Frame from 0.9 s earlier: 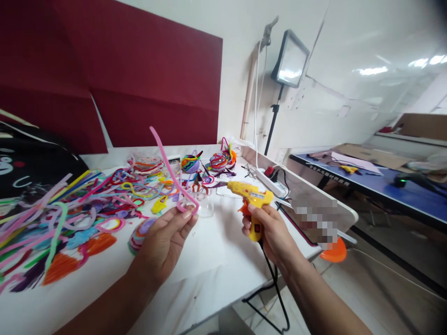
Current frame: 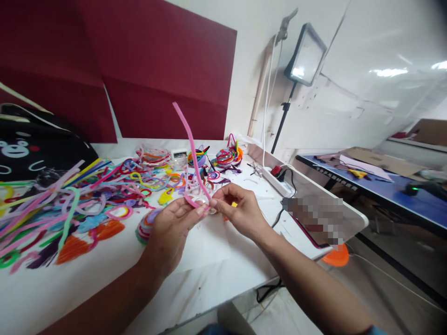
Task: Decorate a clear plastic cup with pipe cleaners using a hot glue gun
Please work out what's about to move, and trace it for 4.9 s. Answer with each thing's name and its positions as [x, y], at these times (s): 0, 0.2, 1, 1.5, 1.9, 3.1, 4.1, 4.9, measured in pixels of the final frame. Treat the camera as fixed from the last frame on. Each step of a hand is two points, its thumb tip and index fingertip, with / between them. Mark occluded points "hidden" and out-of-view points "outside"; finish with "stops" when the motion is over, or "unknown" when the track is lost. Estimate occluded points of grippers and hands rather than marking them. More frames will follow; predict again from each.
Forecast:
pink pipe cleaner: [200, 181] [204, 185] [199, 186] [201, 187] [203, 191] [203, 195] [203, 198] [196, 197]
right hand: [208, 200]/[213, 202] [208, 199]/[215, 203] [205, 201]/[211, 184] [205, 203]/[204, 193] [203, 204]/[204, 194] [202, 207]/[203, 197] [205, 206]/[202, 197] [209, 206]/[197, 202]

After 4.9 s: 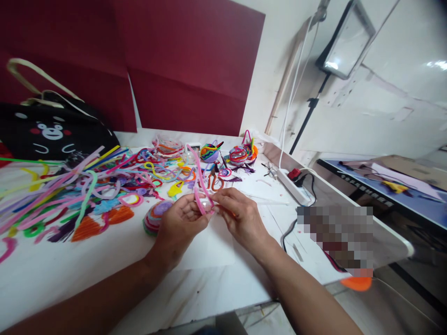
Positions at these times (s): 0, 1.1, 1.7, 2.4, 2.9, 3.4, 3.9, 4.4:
pink pipe cleaner: [204, 194] [201, 192] [201, 193] [202, 193] [200, 192] [199, 192] [194, 196] [190, 195]
left hand: [217, 214]/[206, 199] [215, 217]/[205, 199] [214, 214]/[205, 199] [205, 200]/[207, 199] [204, 202]/[205, 200] [203, 202]/[204, 199] [199, 196]/[199, 199] [197, 195]/[194, 199]
right hand: [216, 206]/[204, 199] [220, 209]/[206, 199] [220, 208]/[206, 199] [220, 208]/[206, 198] [209, 214]/[207, 198] [206, 214]/[207, 195] [205, 216]/[203, 197] [205, 219]/[198, 201]

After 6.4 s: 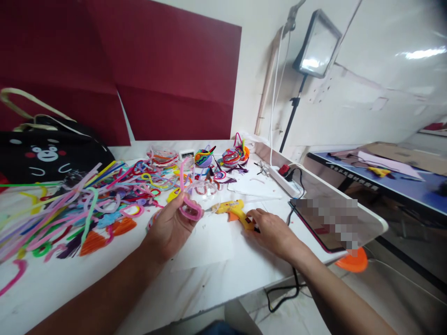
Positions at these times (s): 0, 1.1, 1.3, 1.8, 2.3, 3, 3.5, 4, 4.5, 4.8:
yellow hot glue gun: [234, 209] [259, 214] [254, 222] [247, 224] [247, 225] [248, 229] [246, 232] [248, 229] [250, 228] [248, 231]
right hand: [247, 231]/[247, 220] [253, 234]/[253, 227] [244, 239]/[242, 231] [237, 243]/[240, 232] [238, 244]/[240, 235] [240, 246]/[241, 238] [239, 250]/[239, 242] [240, 247]/[244, 238] stops

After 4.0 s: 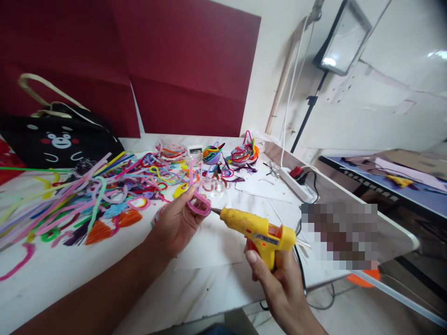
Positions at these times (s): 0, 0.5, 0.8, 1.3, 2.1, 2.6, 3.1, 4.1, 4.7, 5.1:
yellow hot glue gun: [259, 233] [261, 231] [259, 235] [271, 210] [265, 210] stops
pink pipe cleaner: [198, 197] [198, 198] [198, 198] [195, 195] [195, 194] [192, 193] [200, 169] [207, 181] stops
clear plastic cup: [202, 199] [203, 200] [202, 200] [200, 194] [204, 191] [200, 188] [209, 161] [212, 175] stops
left hand: [193, 191]/[194, 192] [192, 192]/[195, 193] [192, 192]/[194, 193] [190, 189]/[191, 188] [193, 186]/[195, 188] [189, 182]/[194, 187] [196, 158]/[202, 164] [199, 180]/[201, 188] [198, 180]/[200, 187] [204, 178]/[198, 191]
right hand: [251, 252]/[254, 242] [252, 251]/[254, 239] [252, 255]/[253, 241] [262, 228]/[265, 229] [224, 208]/[229, 208] [206, 199]/[225, 192] [217, 170]/[235, 166] [226, 178]/[237, 178] stops

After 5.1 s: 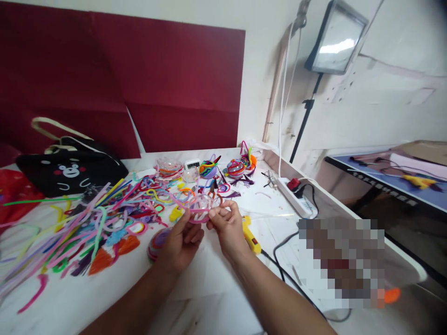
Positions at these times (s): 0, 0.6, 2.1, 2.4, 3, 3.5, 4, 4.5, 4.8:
left hand: [192, 209]/[186, 223] [192, 208]/[187, 222] [187, 207]/[190, 217] [188, 208]/[190, 216] [188, 205]/[187, 214] [189, 205]/[187, 213] [189, 205]/[186, 212] [189, 205]/[193, 211] [188, 204]/[185, 203]

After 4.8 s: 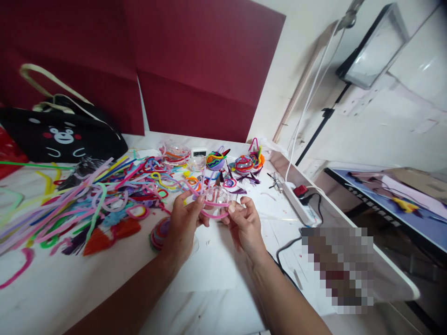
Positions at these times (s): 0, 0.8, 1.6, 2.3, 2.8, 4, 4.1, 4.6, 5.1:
pink pipe cleaner: [214, 210] [216, 217] [224, 216] [222, 216] [219, 219] [219, 221] [219, 221] [219, 221] [218, 215]
left hand: [207, 196]/[198, 193] [204, 209]/[217, 210] [210, 220]/[224, 206] [210, 216]/[221, 203] [207, 226]/[220, 208] [204, 224]/[218, 204] [205, 224]/[218, 204] [204, 224]/[218, 203] [204, 219]/[217, 202]

